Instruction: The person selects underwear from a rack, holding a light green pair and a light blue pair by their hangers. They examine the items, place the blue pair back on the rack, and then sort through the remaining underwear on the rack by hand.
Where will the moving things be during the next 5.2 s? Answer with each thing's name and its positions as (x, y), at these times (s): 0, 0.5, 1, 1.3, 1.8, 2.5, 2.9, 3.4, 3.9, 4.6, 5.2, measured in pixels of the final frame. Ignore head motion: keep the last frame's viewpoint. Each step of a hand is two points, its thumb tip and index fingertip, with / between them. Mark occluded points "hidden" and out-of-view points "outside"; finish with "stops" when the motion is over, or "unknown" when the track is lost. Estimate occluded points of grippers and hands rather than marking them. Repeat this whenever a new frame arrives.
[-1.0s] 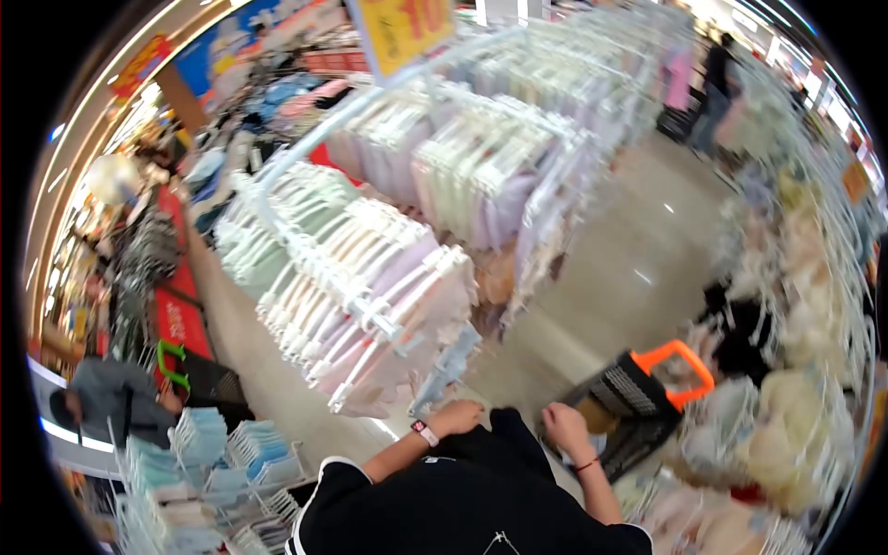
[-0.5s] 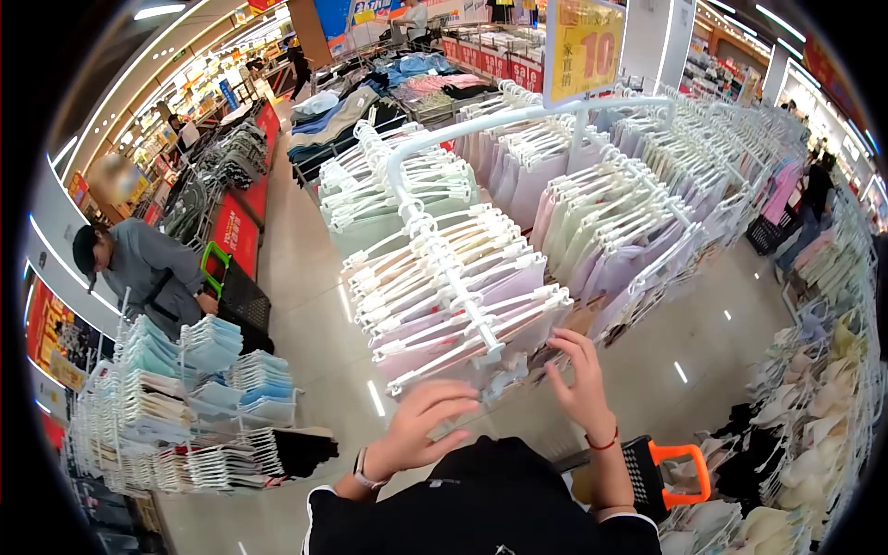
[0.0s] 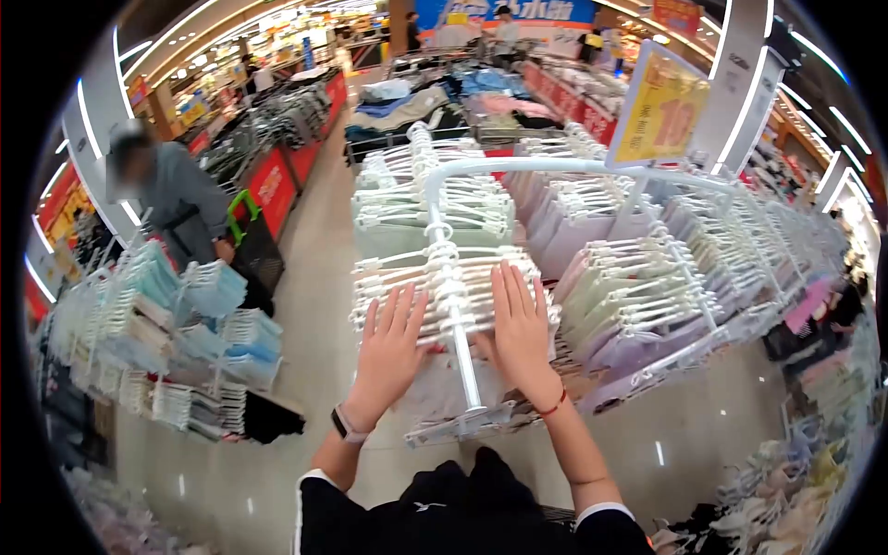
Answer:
bunch of pink and pastel underwear on white hangers: (451, 305) (435, 274) (447, 275) (442, 277) (444, 292) stops
bunch of blue-gray underwear on white hangers: (469, 413) (469, 413) (469, 413) (469, 413) (469, 413) (465, 380) (455, 396) (451, 411) (451, 419) (454, 425) (461, 433)
left hand: (430, 346)/(424, 295) (421, 288)/(417, 245) (424, 285)/(413, 249) (423, 317)/(424, 297) (456, 342)/(459, 326) (454, 336)/(455, 325) (452, 371)/(446, 356) (457, 388)/(449, 375) (458, 398)/(449, 387) (459, 401)/(451, 391) (461, 405)/(454, 396)
right hand: (482, 333)/(501, 272) (474, 273)/(474, 236) (475, 273)/(476, 239) (477, 291)/(480, 254) (476, 358)/(470, 353) (461, 356)/(456, 343) (464, 378)/(458, 366) (466, 392)/(462, 379) (469, 401)/(467, 393) (469, 407)/(467, 398) (472, 409)/(466, 397)

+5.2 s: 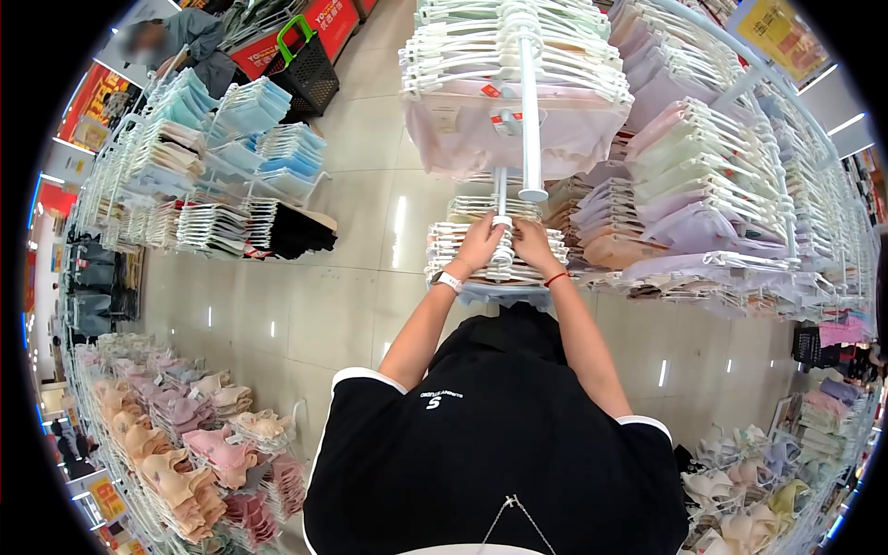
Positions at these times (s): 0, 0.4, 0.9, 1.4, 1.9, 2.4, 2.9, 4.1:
bunch of blue-gray underwear on white hangers: (497, 258) (498, 260) (499, 256) (499, 246) (495, 219) (497, 209) (491, 197) (496, 200)
left hand: (504, 226)/(499, 216) (499, 254)/(495, 214) (496, 281)/(490, 229) (489, 251)/(494, 220) (486, 211)/(493, 182) (484, 188)/(491, 165) (481, 172)/(479, 160) (487, 186)/(480, 168)
right hand: (515, 237)/(512, 222) (516, 246)/(508, 229) (516, 260)/(517, 227) (525, 251)/(524, 219) (522, 215)/(524, 183) (518, 188)/(521, 164) (515, 185)/(517, 180) (517, 187)/(519, 176)

